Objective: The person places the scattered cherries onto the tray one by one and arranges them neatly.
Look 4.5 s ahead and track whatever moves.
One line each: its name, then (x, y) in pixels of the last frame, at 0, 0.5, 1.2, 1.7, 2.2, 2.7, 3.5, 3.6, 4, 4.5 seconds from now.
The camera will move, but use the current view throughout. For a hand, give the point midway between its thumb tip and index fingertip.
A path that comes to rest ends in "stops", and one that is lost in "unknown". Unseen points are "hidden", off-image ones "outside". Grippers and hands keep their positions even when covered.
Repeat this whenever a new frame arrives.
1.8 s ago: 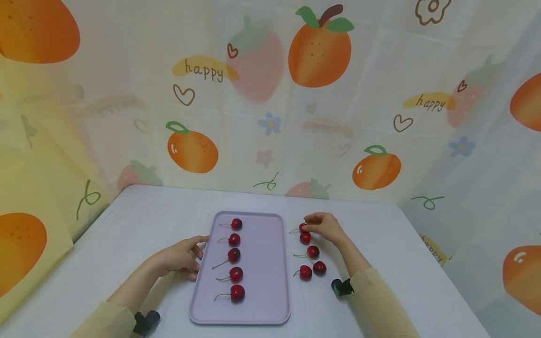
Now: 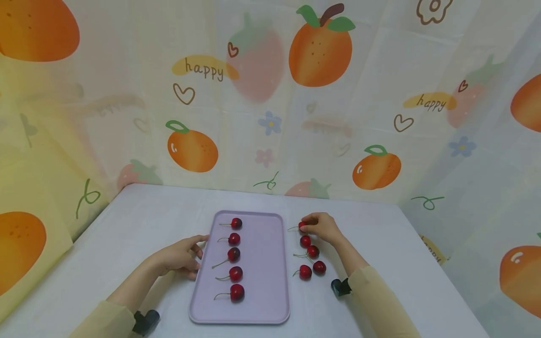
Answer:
red cherry: (303, 226) (303, 223) (292, 217) (281, 215) (271, 218) (267, 221) (266, 226) stops
right hand: (297, 224) (296, 220) (286, 214) (275, 213) (265, 216) (261, 219) (260, 223) stops

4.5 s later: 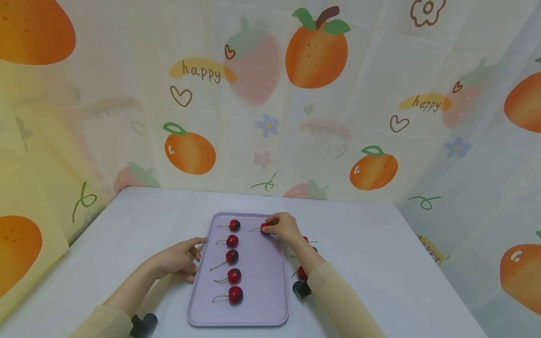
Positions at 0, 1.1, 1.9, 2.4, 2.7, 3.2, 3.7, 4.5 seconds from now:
right hand: (259, 225) (272, 217) (289, 219) (296, 227) (296, 232) (295, 237) (295, 239) (292, 230)

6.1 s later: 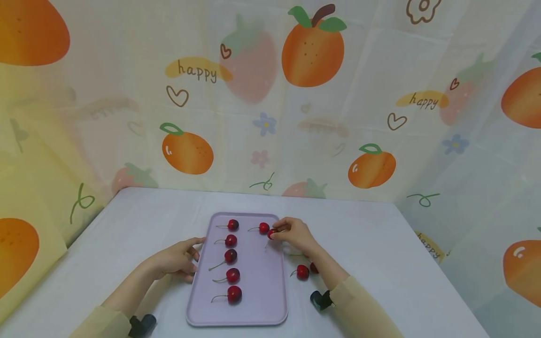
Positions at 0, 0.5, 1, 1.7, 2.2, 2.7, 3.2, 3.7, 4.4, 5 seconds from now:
red cherry: (273, 234) (271, 237) (268, 240) (267, 239) (267, 240) (268, 243) stops
right hand: (267, 232) (266, 236) (263, 239) (263, 237) (263, 238) (262, 238) (264, 235) (277, 225) (303, 221) (310, 236)

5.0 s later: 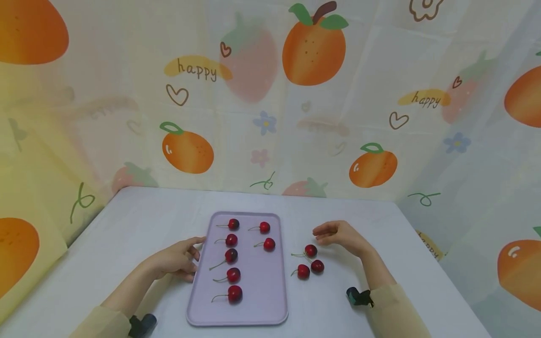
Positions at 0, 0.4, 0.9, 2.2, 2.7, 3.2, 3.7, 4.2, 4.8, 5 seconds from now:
red cherry: (310, 251) (310, 251) (311, 251) (311, 250) (310, 250) (309, 246) (308, 241) (303, 239) (289, 241) (285, 244)
right hand: (311, 236) (309, 242) (307, 246) (304, 250) (304, 250) (303, 246) (302, 241) (297, 238) (283, 241) (278, 244)

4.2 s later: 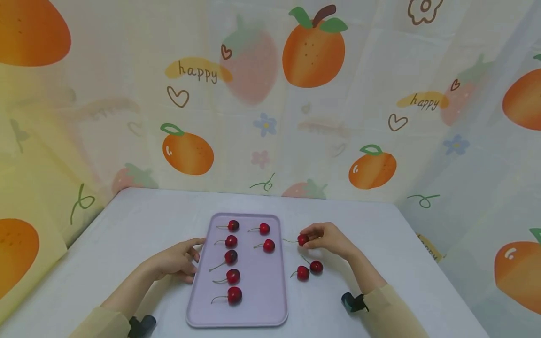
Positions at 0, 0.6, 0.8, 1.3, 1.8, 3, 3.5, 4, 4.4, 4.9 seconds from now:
red cherry: (303, 240) (289, 242) (284, 245) (275, 252) (271, 258) (270, 262) stops
right hand: (297, 240) (283, 242) (278, 245) (269, 253) (266, 258) (264, 262) (264, 262) (266, 259) (268, 255) (283, 241)

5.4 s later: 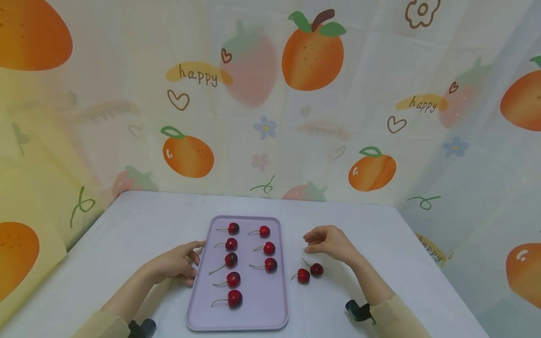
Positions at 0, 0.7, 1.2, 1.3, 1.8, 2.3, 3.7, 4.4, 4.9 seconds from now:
dark red cherry: (316, 270) (316, 270) (316, 269) (316, 270) (316, 270) (315, 269) (299, 252) (282, 262) (271, 274)
right hand: (299, 244) (310, 254) (310, 263) (311, 265) (310, 267) (310, 267) (292, 252) (275, 262) (265, 274)

